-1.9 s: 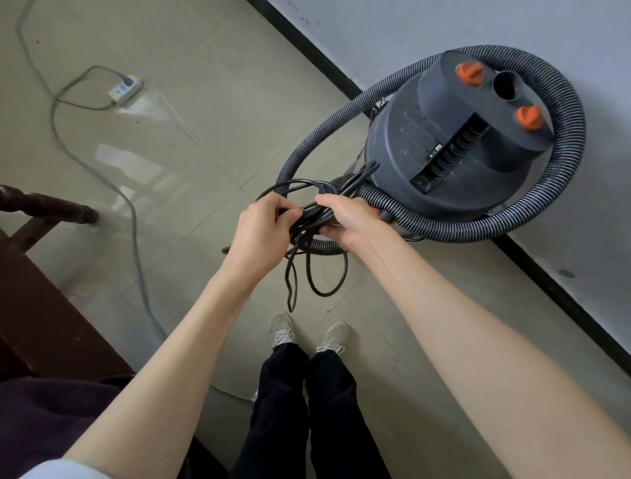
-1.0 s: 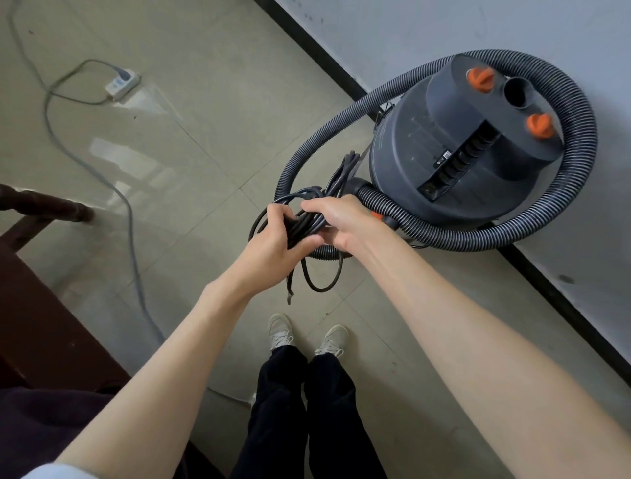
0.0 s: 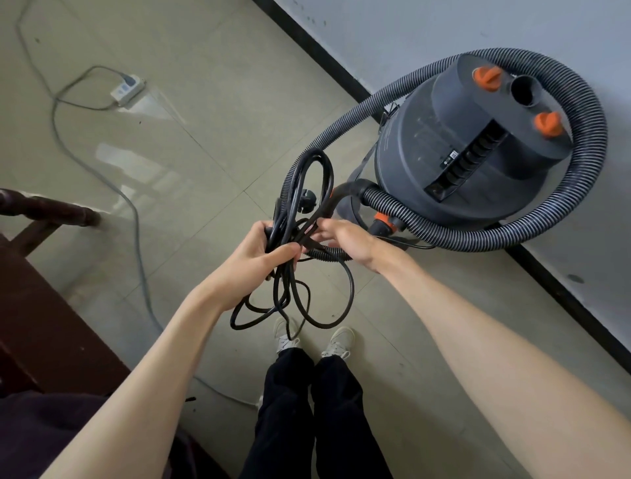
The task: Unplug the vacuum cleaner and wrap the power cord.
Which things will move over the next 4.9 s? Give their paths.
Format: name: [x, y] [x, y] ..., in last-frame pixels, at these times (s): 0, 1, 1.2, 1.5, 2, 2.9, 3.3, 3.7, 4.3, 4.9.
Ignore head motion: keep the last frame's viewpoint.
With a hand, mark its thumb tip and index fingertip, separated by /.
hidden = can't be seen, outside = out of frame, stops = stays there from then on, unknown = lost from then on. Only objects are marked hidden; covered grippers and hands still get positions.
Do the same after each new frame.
black power cord: [286, 242] [295, 242] [300, 248] [306, 256] [308, 254] [313, 238] [291, 248] [292, 258] [287, 254] [305, 245]
left hand: [303, 244]/[290, 233] [299, 251]/[283, 243] [307, 241]/[299, 240] [300, 247]/[310, 253] [304, 233]/[299, 245] [308, 226]/[315, 235] [266, 234]/[272, 235] [263, 261]/[267, 255] [267, 294]/[260, 286] [303, 242]/[299, 227]
right hand: [322, 219]/[302, 239] [314, 261]/[301, 253] [316, 253]/[304, 247] [326, 254]/[315, 248] [303, 270]/[312, 253] [320, 233]/[305, 233] [329, 243]/[324, 239] [329, 257]/[319, 251] [309, 277]/[302, 276] [315, 257]/[310, 258]

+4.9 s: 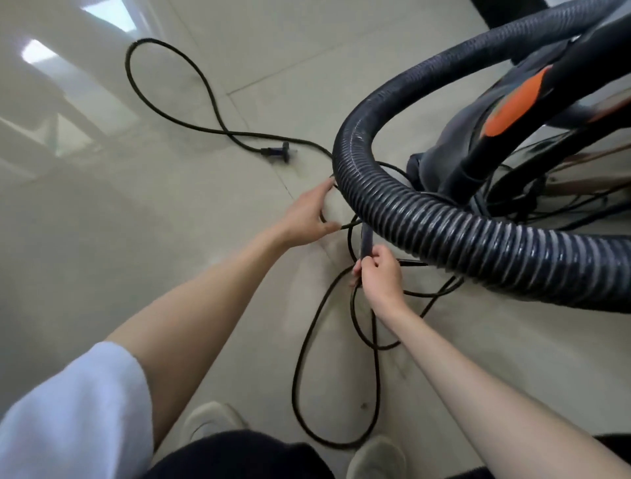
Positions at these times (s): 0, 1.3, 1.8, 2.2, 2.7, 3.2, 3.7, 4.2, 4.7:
black power cord: [345, 232] [290, 232] [218, 232] hidden hidden hidden hidden hidden hidden
left hand: [341, 226]/[336, 192] [248, 215]/[254, 213] [209, 220]/[192, 236] unknown
right hand: [363, 263]/[354, 265] [345, 285]/[336, 283] [330, 280]/[318, 285] unknown

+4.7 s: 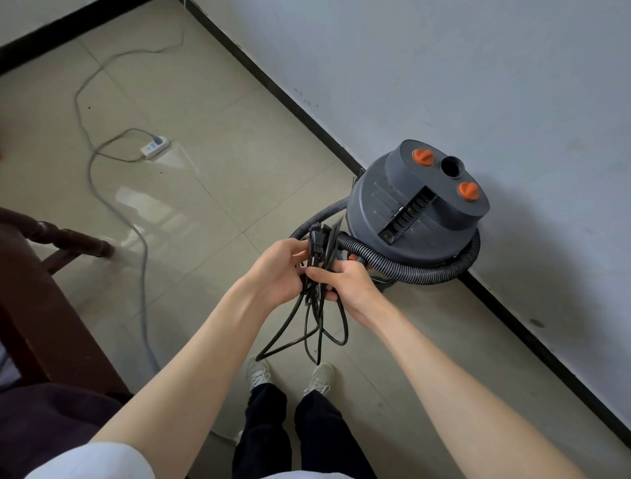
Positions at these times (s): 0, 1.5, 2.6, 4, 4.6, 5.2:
black power cord: [317, 275] [321, 291] [365, 266] [420, 198] [423, 201] [399, 199]
gray canister vacuum cleaner with hose: [413, 213] [413, 213] [413, 213] [413, 213] [413, 211] [397, 208]
left hand: [311, 252]/[326, 247] [307, 277]/[303, 284] [365, 277]/[366, 271] [420, 223]/[404, 177] [418, 221]/[407, 193] [394, 214]/[384, 193]
right hand: [307, 271]/[307, 271] [327, 291]/[324, 290] [375, 265]/[369, 258] [429, 211]/[429, 204] [427, 231]/[452, 206] [401, 225]/[432, 197]

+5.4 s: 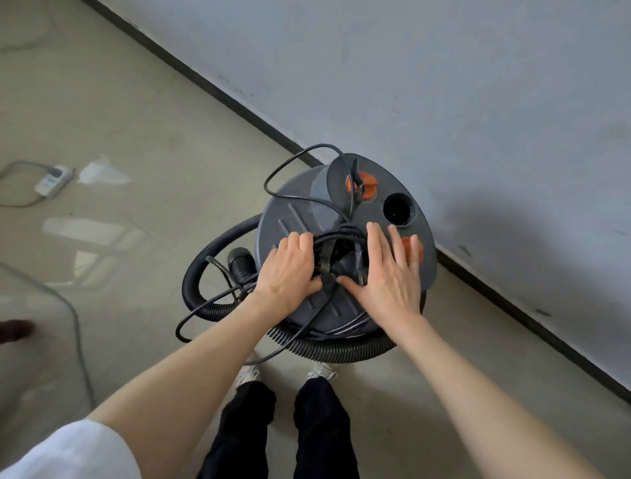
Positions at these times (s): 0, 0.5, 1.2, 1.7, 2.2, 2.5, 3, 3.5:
black power cord: [330, 252] [184, 273] outside outside outside outside outside outside
gray canister vacuum cleaner with hose: [340, 252] [225, 272] [59, 249] outside outside outside outside outside
left hand: [321, 270]/[309, 239] [161, 322]/[152, 279] outside outside outside outside outside outside
right hand: [341, 279]/[375, 226] [203, 302]/[224, 246] [41, 277]/[25, 213] outside outside outside outside outside

